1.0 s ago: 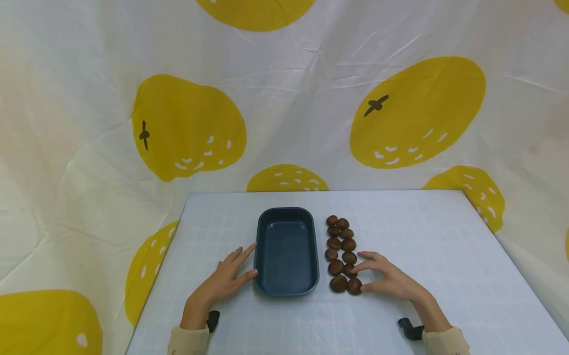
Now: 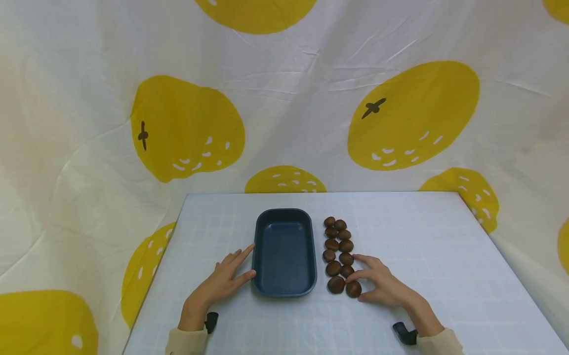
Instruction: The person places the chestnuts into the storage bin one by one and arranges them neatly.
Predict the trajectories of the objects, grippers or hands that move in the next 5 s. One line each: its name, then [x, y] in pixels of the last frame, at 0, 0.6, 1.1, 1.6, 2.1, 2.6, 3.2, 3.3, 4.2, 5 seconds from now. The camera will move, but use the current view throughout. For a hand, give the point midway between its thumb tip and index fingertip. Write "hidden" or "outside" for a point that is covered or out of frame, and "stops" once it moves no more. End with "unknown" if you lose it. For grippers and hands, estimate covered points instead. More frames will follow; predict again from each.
brown chestnut: [353, 289] [354, 284] [347, 266] [329, 240] [301, 215] [272, 214] [270, 225] stops
right hand: [354, 296] [353, 289] [347, 269] [328, 244] [298, 218] [267, 216] [267, 226] [267, 227] [271, 224] [302, 226]

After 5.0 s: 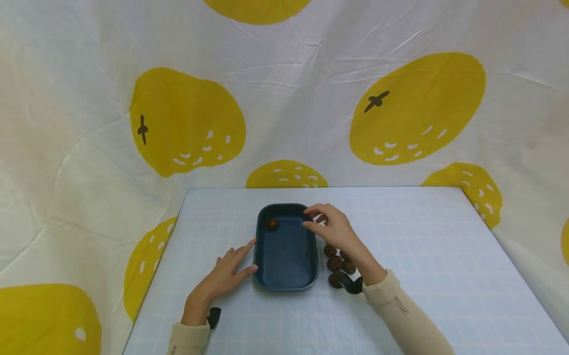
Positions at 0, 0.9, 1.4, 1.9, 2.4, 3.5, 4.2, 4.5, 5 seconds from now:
brown chestnut: [349, 266] [349, 266] [349, 266] [349, 268] [351, 270] [346, 253] [322, 236] [307, 224] [280, 214]
right hand: [303, 220] [347, 248] [350, 265] [350, 273] [351, 274] [345, 257] [320, 240] [305, 229] [276, 217]

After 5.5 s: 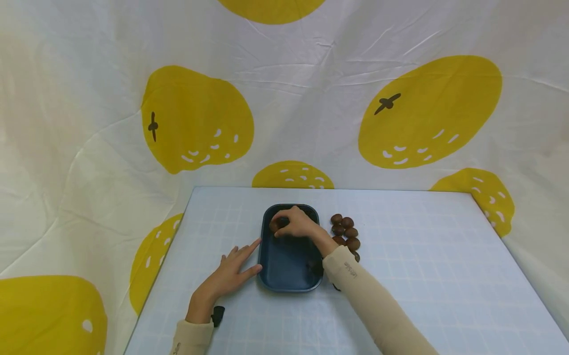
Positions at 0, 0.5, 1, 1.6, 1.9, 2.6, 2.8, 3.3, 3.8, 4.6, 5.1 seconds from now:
brown chestnut: [356, 256] [356, 256] [356, 256] [356, 256] [356, 256] [356, 256] [356, 256] [352, 258] [352, 259] [353, 257] [346, 238]
right hand: [271, 230] [271, 237] [271, 238] [286, 214] [309, 215] [351, 239] [355, 248] [356, 261] [354, 263] [355, 261] [348, 242]

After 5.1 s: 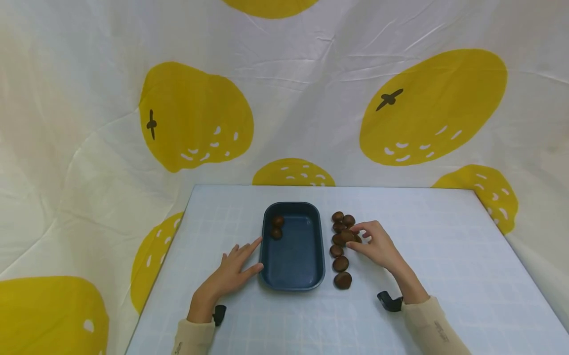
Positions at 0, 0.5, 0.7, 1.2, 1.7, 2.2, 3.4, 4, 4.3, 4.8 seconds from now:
brown chestnut: [348, 237] [323, 222] [313, 218] [285, 214] [272, 229] [274, 239] [276, 244] stops
right hand: [349, 240] [322, 227] [312, 223] [285, 217] [271, 232] [272, 243] [287, 216] [326, 215] [346, 219] [361, 232]

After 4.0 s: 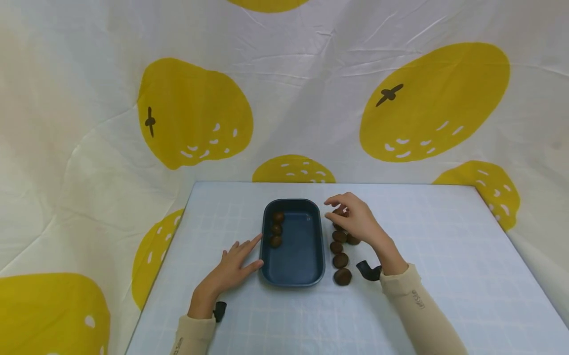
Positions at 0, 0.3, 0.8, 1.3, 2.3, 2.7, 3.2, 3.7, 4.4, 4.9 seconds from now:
brown chestnut: [353, 240] [353, 240] [353, 240] [354, 239] [354, 243] [355, 242] [351, 235] [332, 233] [292, 224] [275, 230]
right hand: [326, 212] [346, 216] [361, 229] [359, 240] [355, 246] [356, 245] [351, 238] [332, 236] [291, 227] [273, 233]

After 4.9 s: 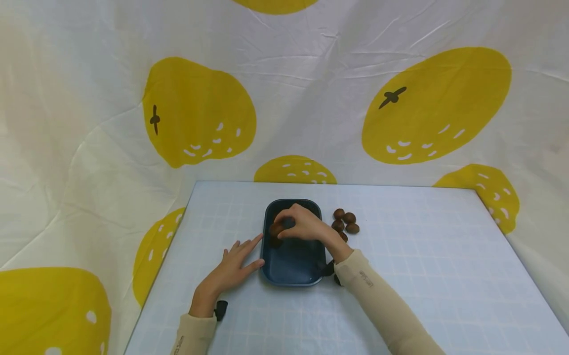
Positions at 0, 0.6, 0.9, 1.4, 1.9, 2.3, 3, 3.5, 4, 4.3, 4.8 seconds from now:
brown chestnut: [276, 230] [276, 248] [276, 253] stops
right hand: [274, 232] [273, 251] [273, 254] [274, 237] [305, 219] [337, 212] [356, 221] [355, 228] [352, 233] stops

